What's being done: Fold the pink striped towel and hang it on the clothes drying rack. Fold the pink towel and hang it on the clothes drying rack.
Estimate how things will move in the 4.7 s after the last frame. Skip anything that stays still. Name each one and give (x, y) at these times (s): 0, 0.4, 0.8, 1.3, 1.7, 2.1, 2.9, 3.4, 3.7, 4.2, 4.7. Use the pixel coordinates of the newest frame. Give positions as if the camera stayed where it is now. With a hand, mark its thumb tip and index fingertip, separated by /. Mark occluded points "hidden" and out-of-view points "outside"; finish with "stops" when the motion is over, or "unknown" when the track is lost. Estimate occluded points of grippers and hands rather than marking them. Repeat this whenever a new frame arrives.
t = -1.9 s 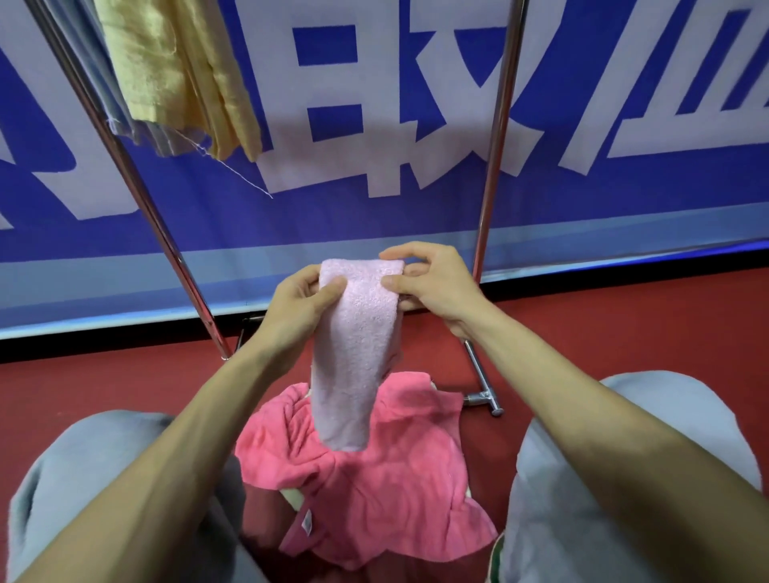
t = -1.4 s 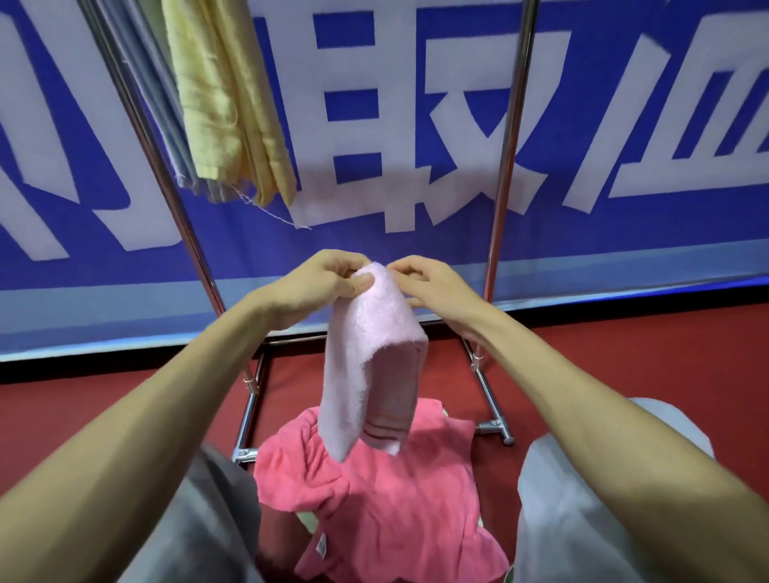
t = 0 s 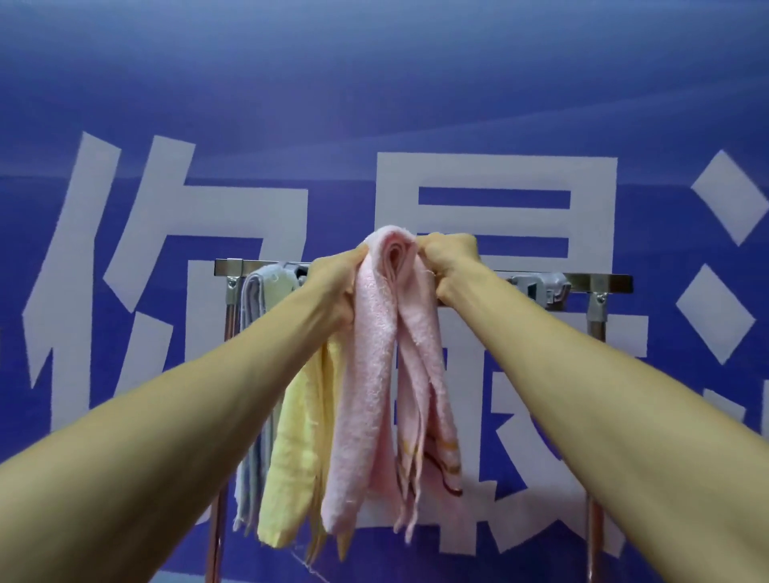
light pink striped towel: (387, 379) (376, 407) (381, 418) (379, 490) stops
left hand: (382, 248)/(383, 262) (370, 296)/(369, 307) (353, 307)/(352, 295) (402, 501)/(426, 494) outside outside outside outside outside outside outside
right hand: (403, 254)/(426, 249) (400, 276)/(398, 286) (409, 319)/(407, 316) (470, 468)/(454, 459) outside outside outside outside outside outside outside

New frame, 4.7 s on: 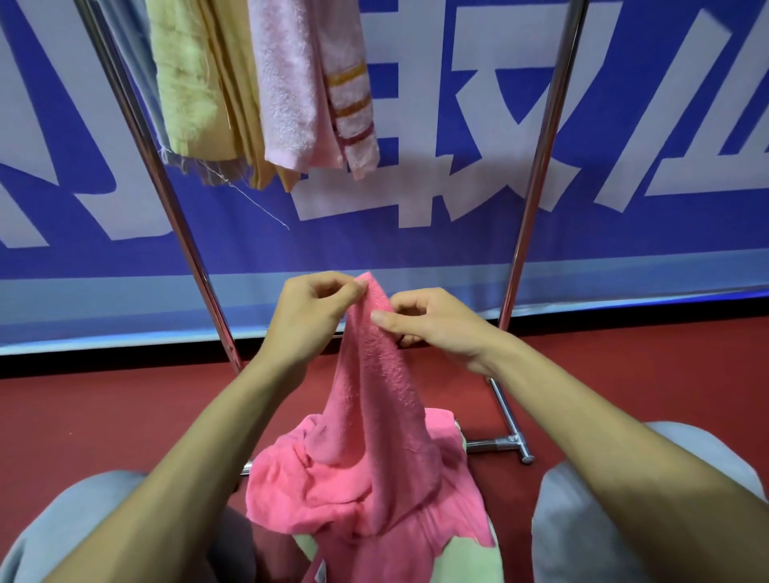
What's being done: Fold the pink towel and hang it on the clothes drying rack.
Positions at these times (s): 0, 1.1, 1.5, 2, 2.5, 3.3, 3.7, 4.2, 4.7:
coral pink towel: (367, 439) (332, 414) (333, 415) (342, 432) (368, 435) (364, 434) (353, 431) (346, 422) (358, 427)
left hand: (366, 275)/(370, 301) (249, 247)/(267, 253) (219, 258)/(227, 258) (334, 281)/(331, 272) (376, 296)/(376, 296) (363, 292)/(375, 293) (354, 277)/(366, 278) (314, 275)/(322, 277) (316, 273)/(321, 279)
right hand: (369, 321)/(378, 333) (398, 384)/(410, 382) (424, 394)/(434, 393) (397, 340)/(386, 318) (388, 295)/(394, 298) (397, 288)/(402, 293) (370, 339)/(393, 345) (415, 327)/(416, 325) (439, 300)/(446, 295)

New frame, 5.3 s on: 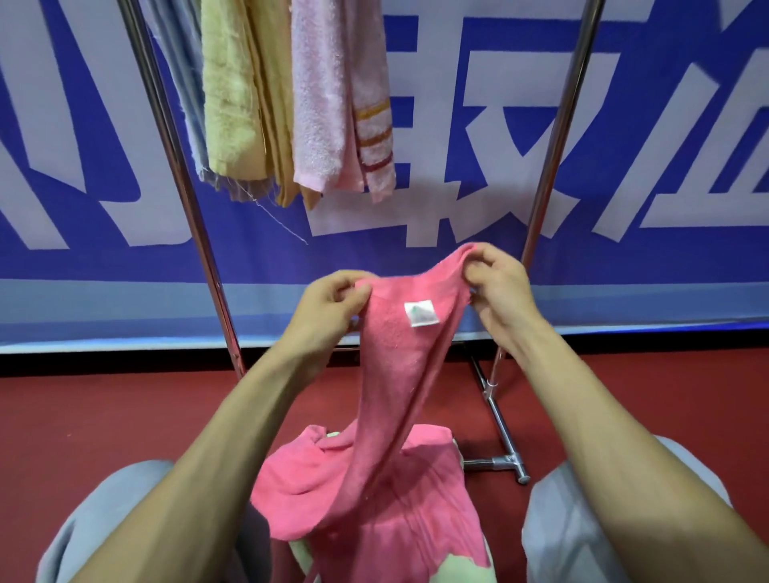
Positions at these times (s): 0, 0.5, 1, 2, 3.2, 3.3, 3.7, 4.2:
coral pink towel: (382, 421) (416, 391) (387, 373) (413, 271) (383, 430) (380, 428) (382, 434) (394, 433)
left hand: (370, 286)/(384, 285) (358, 266)/(372, 257) (334, 165)/(357, 155) outside (338, 311)/(337, 305) (344, 309)/(338, 303) (384, 314)/(374, 303) (377, 357)/(404, 302)
right hand: (460, 272)/(451, 259) (470, 246)/(460, 241) (466, 149)/(460, 154) outside (408, 311)/(397, 309) (397, 312)/(388, 311) (390, 307)/(377, 315) (404, 313)/(399, 310)

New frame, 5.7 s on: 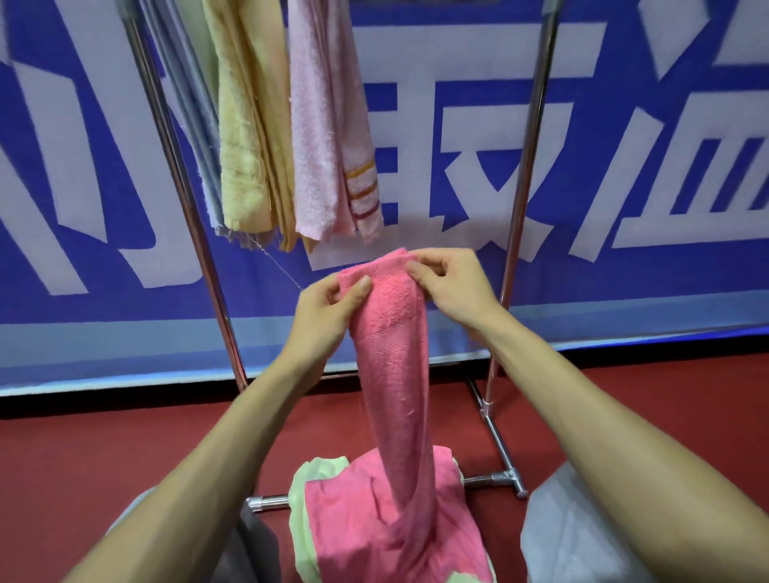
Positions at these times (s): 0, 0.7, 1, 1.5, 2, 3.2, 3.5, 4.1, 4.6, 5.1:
coral pink towel: (396, 397) (394, 255) (393, 225) (400, 249) (378, 268) (406, 302) (398, 317) (393, 332) (415, 350) (429, 313)
left hand: (369, 281)/(377, 278) outside outside outside outside (348, 19)/(347, 31) (300, 59)/(295, 49) (309, 213)/(315, 227) (403, 237)/(405, 232) (403, 140)/(394, 153)
right hand: (407, 265)/(397, 257) outside outside outside outside (436, 77)/(406, 135) (411, 192)/(401, 196) (390, 141)/(388, 130) (448, 164)/(448, 153) (460, 165)/(431, 193)

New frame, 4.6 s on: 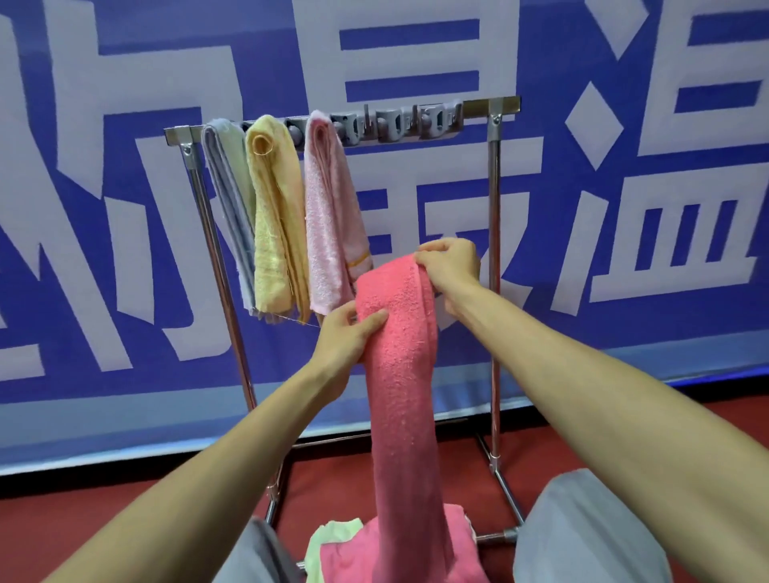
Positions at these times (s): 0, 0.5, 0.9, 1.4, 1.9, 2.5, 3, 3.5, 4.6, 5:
coral pink towel: (401, 397) (410, 367) (410, 343) (427, 360) (401, 343) (394, 269) (407, 216) (366, 173) (373, 288) (373, 288)
left hand: (386, 312)/(388, 307) (382, 246)/(377, 252) (353, 232)/(361, 253) (403, 254)/(403, 250) (402, 231)/(400, 244) (400, 202)/(400, 208) (395, 157)/(410, 169) (352, 47)/(362, 78) (366, 183)/(382, 177) (392, 343)/(405, 331)
right hand: (416, 257)/(416, 249) (423, 259)/(407, 277) (393, 241)/(397, 226) (419, 227)/(421, 216) (427, 210)/(425, 219) (421, 187)/(400, 199) (419, 129)/(417, 129) (399, 82)/(399, 97) (429, 191)/(412, 196) (436, 330)/(426, 331)

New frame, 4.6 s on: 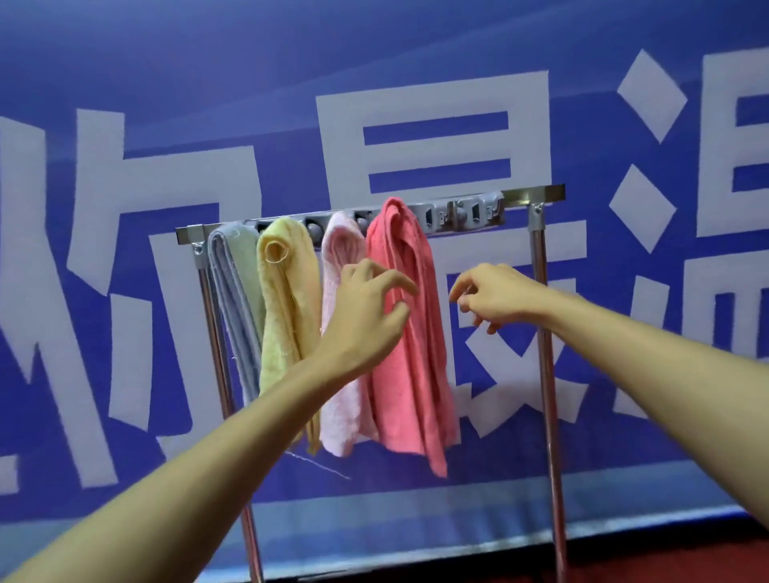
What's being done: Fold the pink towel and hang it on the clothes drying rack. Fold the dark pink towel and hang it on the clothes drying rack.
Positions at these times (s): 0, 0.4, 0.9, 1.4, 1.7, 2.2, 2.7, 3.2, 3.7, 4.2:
left hand: (399, 296)/(419, 288) (436, 505)/(451, 483) outside outside outside outside (407, 560)/(428, 578) outside outside outside
right hand: (474, 296)/(451, 300) (494, 482)/(478, 477) outside outside outside outside (432, 577)/(420, 579) outside outside outside

